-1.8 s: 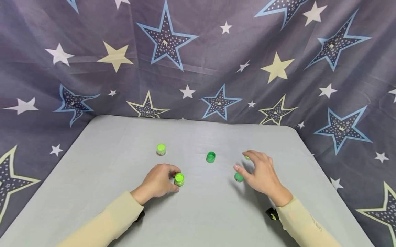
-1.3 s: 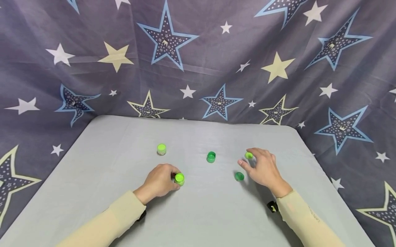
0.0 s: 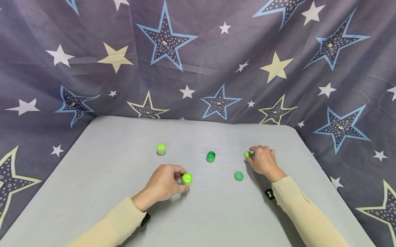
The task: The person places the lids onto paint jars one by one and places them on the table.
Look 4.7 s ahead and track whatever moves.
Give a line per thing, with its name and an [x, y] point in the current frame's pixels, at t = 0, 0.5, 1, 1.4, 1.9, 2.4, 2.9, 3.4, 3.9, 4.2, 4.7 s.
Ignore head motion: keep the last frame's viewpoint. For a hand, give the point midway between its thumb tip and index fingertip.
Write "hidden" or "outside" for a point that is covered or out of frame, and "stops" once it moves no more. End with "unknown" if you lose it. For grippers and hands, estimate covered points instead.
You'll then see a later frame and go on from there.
lime green paint jar: [187, 180] [187, 180] [188, 179] [189, 178] [191, 177] [193, 177] [194, 177] [196, 177] [198, 178] [199, 179] [202, 179]
lime green lid: [248, 155] [248, 155] [246, 155] [245, 155] [242, 156] [238, 159] [233, 162] [227, 166] [222, 169] [220, 171] [217, 173]
left hand: [184, 183] [184, 183] [185, 182] [186, 182] [188, 181] [190, 180] [191, 181] [193, 181] [195, 182] [197, 182] [199, 183]
right hand: [242, 153] [242, 155] [241, 154] [239, 154] [236, 157] [231, 159] [226, 163] [221, 167] [215, 170] [213, 172] [210, 174]

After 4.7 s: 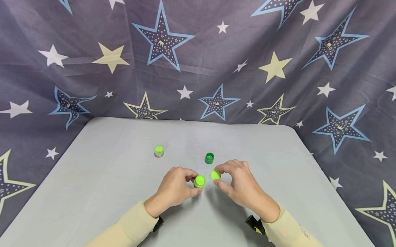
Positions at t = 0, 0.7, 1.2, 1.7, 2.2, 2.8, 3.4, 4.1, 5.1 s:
lime green lid: [215, 176] [210, 179] stops
right hand: [209, 176] [204, 180] [201, 182] stops

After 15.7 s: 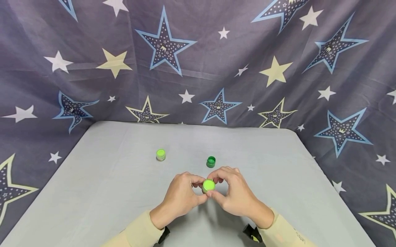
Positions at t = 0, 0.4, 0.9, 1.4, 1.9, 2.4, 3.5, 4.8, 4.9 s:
lime green paint jar: [208, 189] [208, 189] [208, 188] [207, 188] [199, 185] [191, 180] [168, 169] [162, 173] [162, 173]
lime green lid: [209, 185] [208, 185] [208, 185] [207, 185] [199, 181] [191, 177] [168, 166] [161, 170] [162, 170]
left hand: [205, 190] [204, 190] [204, 190] [203, 190] [195, 186] [188, 181] [165, 170] [159, 170] [161, 170]
right hand: [202, 187] [202, 188] [201, 188] [200, 188] [203, 184] [207, 182] [221, 177] [226, 176] [226, 175]

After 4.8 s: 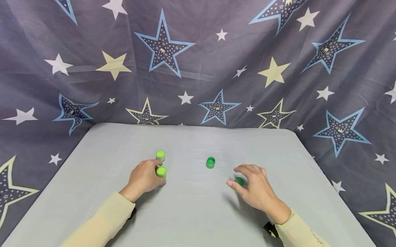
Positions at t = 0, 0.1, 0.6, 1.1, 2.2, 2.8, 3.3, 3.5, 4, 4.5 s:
left hand: [159, 171] [161, 171] [168, 168] [181, 167] [199, 162] [203, 160] [204, 161] [205, 163] [204, 165] [202, 166]

